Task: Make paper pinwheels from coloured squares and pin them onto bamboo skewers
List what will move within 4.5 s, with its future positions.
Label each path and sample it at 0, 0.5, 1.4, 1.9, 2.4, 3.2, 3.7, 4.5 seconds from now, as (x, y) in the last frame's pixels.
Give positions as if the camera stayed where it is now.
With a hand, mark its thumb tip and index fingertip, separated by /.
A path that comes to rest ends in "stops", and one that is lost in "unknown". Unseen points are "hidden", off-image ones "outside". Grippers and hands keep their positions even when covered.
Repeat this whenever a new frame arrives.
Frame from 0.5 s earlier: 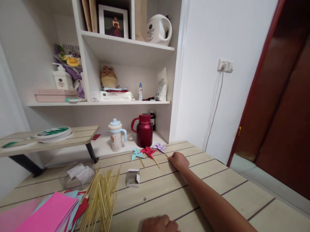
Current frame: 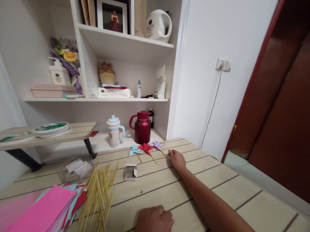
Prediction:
bright pink paper square: (43, 209) (43, 209) (52, 208) (49, 211) (47, 216) outside (125, 187) (148, 188)
left hand: (164, 223)/(166, 223) (169, 219)/(167, 219) outside/(50, 218) outside outside outside (114, 230)/(126, 212) (121, 191)/(119, 178)
right hand: (167, 154)/(169, 152) (173, 166)/(169, 167) (170, 169)/(169, 173) stops

